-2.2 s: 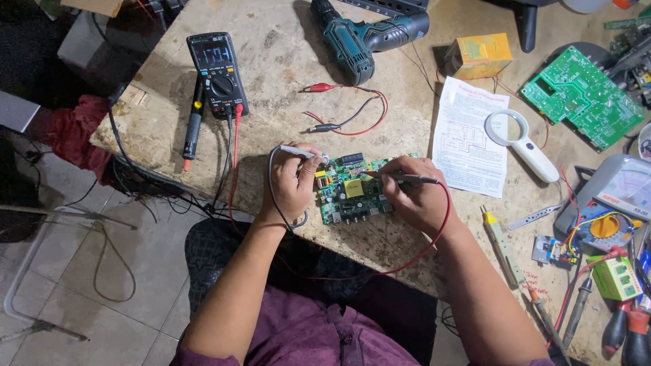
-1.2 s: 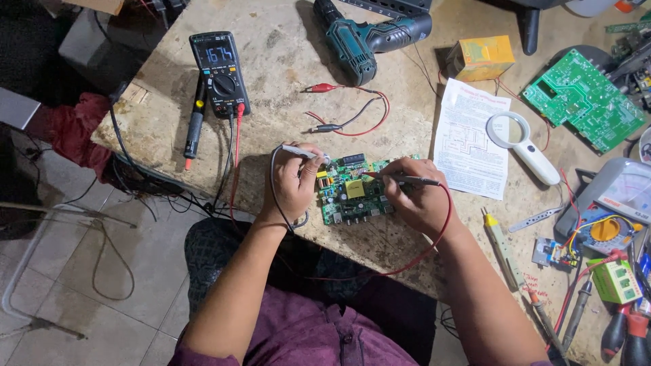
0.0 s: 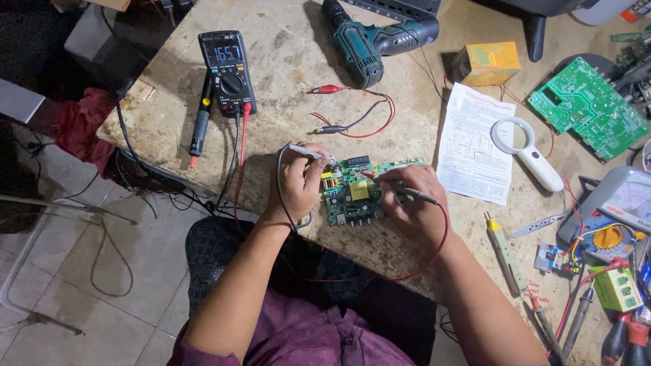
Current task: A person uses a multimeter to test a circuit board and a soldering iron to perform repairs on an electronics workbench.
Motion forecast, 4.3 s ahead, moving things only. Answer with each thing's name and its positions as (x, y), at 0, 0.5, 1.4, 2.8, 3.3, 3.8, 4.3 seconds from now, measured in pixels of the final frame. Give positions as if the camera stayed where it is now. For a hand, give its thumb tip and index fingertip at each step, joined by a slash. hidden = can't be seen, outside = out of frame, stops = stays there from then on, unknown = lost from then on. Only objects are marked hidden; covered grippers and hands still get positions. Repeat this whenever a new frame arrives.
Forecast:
right hand: (382, 186)/(378, 180) (369, 191)/(368, 181) (369, 191)/(368, 182) (369, 194)/(369, 183) (373, 194)/(373, 186) (372, 195)/(371, 185) (382, 188)/(382, 181)

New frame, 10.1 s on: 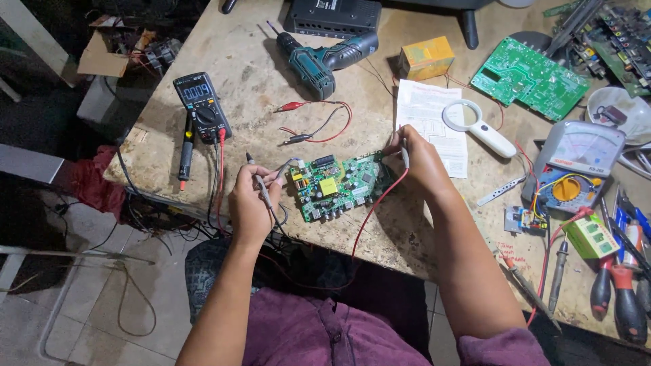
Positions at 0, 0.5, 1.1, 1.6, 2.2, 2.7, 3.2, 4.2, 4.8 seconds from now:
green circuit board with yellow transformer: (342, 186) (338, 168) (336, 150) (335, 152) (336, 167) (335, 172) (335, 167) stops
red-tipped multimeter probe: (404, 148) (416, 136) (419, 131) (419, 134) (414, 148) (410, 150) (411, 143) (417, 140) (417, 139)
black-tipped multimeter probe: (259, 181) (244, 178) (252, 173) (259, 170) (261, 199) (262, 182) (262, 176) stops
left hand: (279, 182)/(267, 177) (268, 169)/(255, 170) (286, 170)/(265, 164) (281, 161)/(269, 161) (286, 186)/(271, 191) (280, 178)/(272, 176) (284, 173)/(273, 169) stops
right hand: (387, 162)/(392, 147) (387, 144)/(403, 133) (393, 136)/(409, 130) (392, 140)/(408, 131) (391, 161)/(397, 148) (389, 166)/(398, 151) (384, 159)/(397, 142) (386, 153)/(404, 137) (388, 153)/(404, 137)

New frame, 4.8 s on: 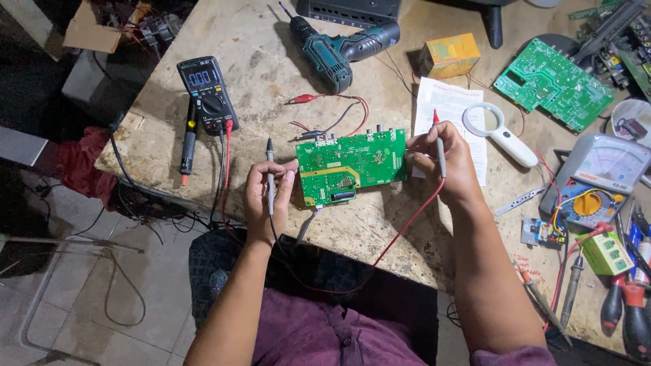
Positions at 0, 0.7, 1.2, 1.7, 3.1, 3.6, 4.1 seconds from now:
right hand: (407, 157)/(426, 142) (410, 157)/(429, 140) (411, 157)/(428, 140) (408, 159)/(423, 143) (402, 162)/(415, 146) stops

